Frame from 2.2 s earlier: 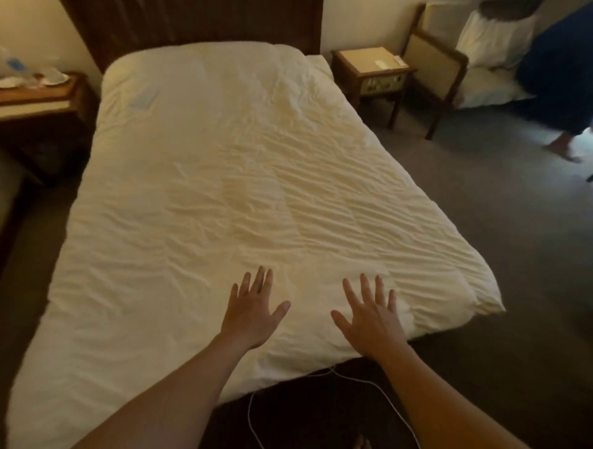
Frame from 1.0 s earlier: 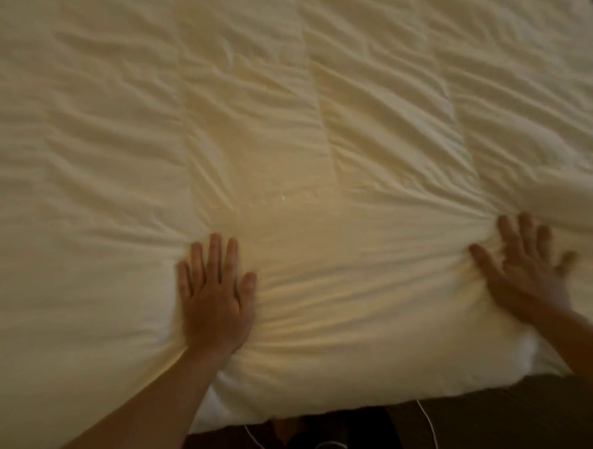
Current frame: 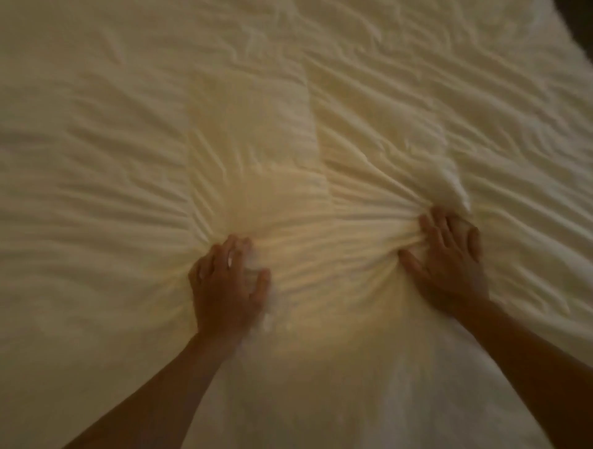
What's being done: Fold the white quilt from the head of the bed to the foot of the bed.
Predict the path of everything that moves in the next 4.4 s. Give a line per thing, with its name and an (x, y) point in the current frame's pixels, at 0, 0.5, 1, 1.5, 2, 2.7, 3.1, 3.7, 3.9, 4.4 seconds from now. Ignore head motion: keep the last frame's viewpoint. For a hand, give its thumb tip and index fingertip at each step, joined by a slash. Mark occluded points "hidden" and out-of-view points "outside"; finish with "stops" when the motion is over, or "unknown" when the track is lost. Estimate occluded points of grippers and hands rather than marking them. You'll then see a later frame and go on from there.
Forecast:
left hand: (262, 269)/(245, 245) (256, 199)/(246, 165) (265, 194)/(250, 165) (295, 189)/(274, 145) outside unknown
right hand: (403, 249)/(424, 221) (255, 195)/(251, 169) (393, 178)/(413, 149) (408, 197)/(425, 162) unknown

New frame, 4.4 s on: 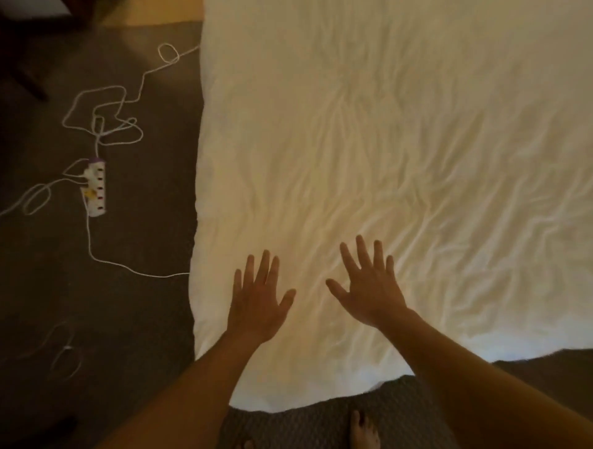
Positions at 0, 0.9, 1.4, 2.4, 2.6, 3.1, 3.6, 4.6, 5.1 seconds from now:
left hand: (293, 285)/(274, 253) (290, 259)/(277, 254) (273, 230)/(259, 209) (394, 240)/(376, 219) (438, 274)/(426, 249) (439, 276)/(423, 254) (406, 195)/(392, 175) (400, 198)/(388, 177) (400, 197)/(389, 177)
right hand: (327, 278)/(344, 240) (376, 267)/(387, 251) (287, 231)/(284, 209) (441, 227)/(437, 202) (440, 264)/(436, 238) (547, 266)/(542, 244) (423, 218)/(419, 192) (454, 162)/(454, 141) (487, 159)/(499, 141)

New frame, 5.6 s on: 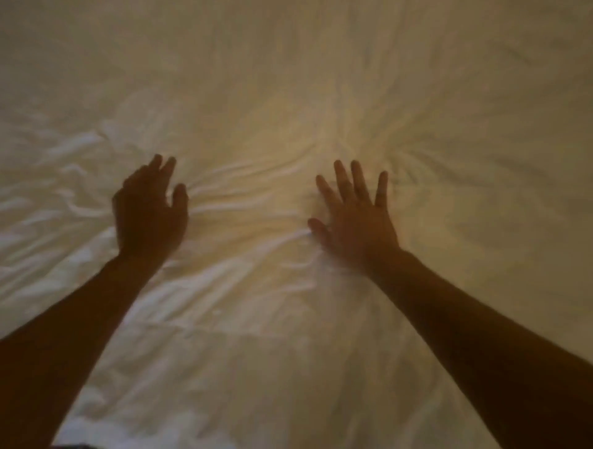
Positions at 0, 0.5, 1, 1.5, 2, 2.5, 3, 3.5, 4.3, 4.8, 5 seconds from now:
left hand: (179, 185)/(167, 162) (335, 369)/(310, 314) (359, 329)/(325, 268) (375, 284)/(346, 241) (364, 123)/(337, 79) (344, 146)/(329, 112) (341, 149)/(327, 115) (343, 147)/(328, 115) (592, 309)/(568, 265) (592, 309)/(563, 264) (591, 310)/(562, 266)
right hand: (311, 217)/(323, 178) (427, 396)/(435, 337) (496, 356)/(520, 303) (444, 287)/(440, 251) (409, 167)/(404, 156) (492, 146)/(520, 126) (439, 121)/(453, 93) (469, 127)/(494, 99) outside outside outside

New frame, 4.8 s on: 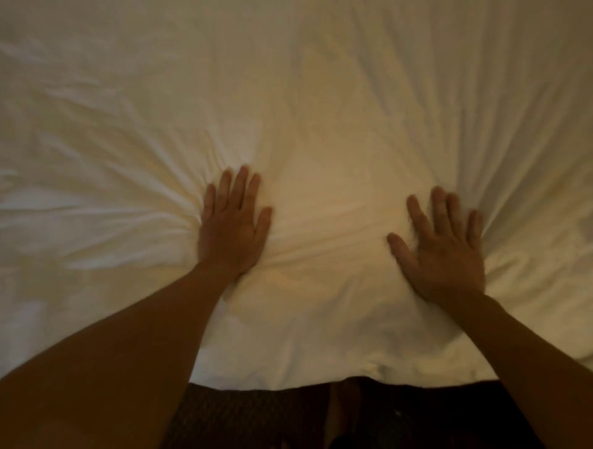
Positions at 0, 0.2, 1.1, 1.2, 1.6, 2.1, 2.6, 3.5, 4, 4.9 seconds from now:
left hand: (265, 209)/(254, 177) (264, 210)/(253, 179) (251, 90)/(247, 88) (252, 60)/(247, 41) (252, 66)/(241, 38) (253, 76)/(241, 45) (253, 72)/(243, 48) (426, 78)/(417, 53) (455, 40)/(436, 30) (553, 243)/(548, 186)
right hand: (394, 236)/(415, 200) (363, 222)/(383, 194) (316, 111)/(333, 90) (273, 89)/(288, 57) (321, 78)/(336, 49) (329, 62)/(350, 29) (325, 64)/(345, 35) (456, 46)/(465, 4) outside (586, 215)/outside

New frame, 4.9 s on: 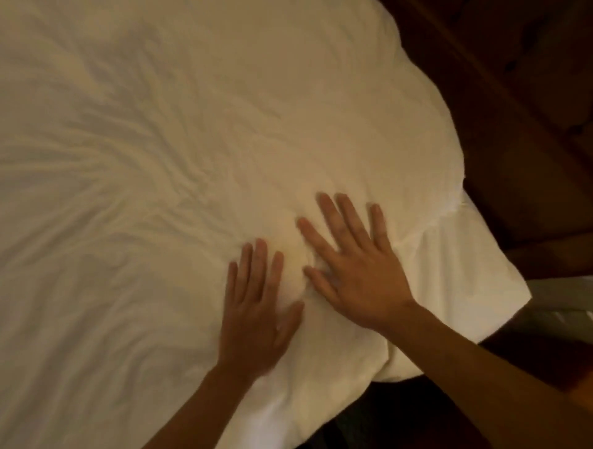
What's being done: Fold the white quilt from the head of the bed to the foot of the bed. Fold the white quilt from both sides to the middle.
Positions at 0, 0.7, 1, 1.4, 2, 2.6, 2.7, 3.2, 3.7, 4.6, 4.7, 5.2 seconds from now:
white quilt: (195, 176) (195, 176) (195, 176) (195, 176) (195, 176) (195, 176) (195, 176) (195, 176) (195, 176) (195, 176) outside hidden
left hand: (299, 298)/(274, 249) (309, 368)/(287, 305) (308, 361)/(285, 300) (269, 422)/(235, 329) unknown
right hand: (312, 263)/(308, 215) (375, 316)/(408, 276) (367, 310)/(398, 273) (315, 368)/(329, 292) unknown

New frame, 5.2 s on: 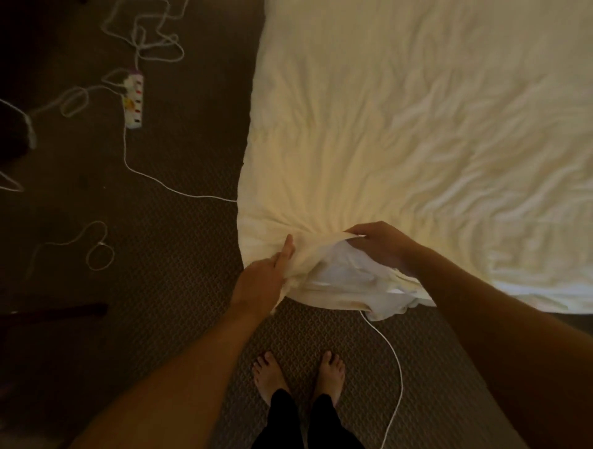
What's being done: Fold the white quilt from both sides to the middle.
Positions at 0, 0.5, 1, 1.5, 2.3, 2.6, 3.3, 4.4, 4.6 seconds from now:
white quilt: (435, 148) (557, 45) outside outside outside outside (342, 14) (349, 15) (357, 30)
left hand: (288, 277)/(290, 233) (284, 204)/(282, 150) (291, 125)/outside outside outside outside (277, 0)/outside (288, 7)/outside (286, 41)/(285, 24)
right hand: (352, 241)/(345, 238) (297, 250)/(306, 204) (398, 88)/(392, 135) outside outside outside (303, 3)/(309, 8) (315, 2)/outside (289, 40)/(291, 31)

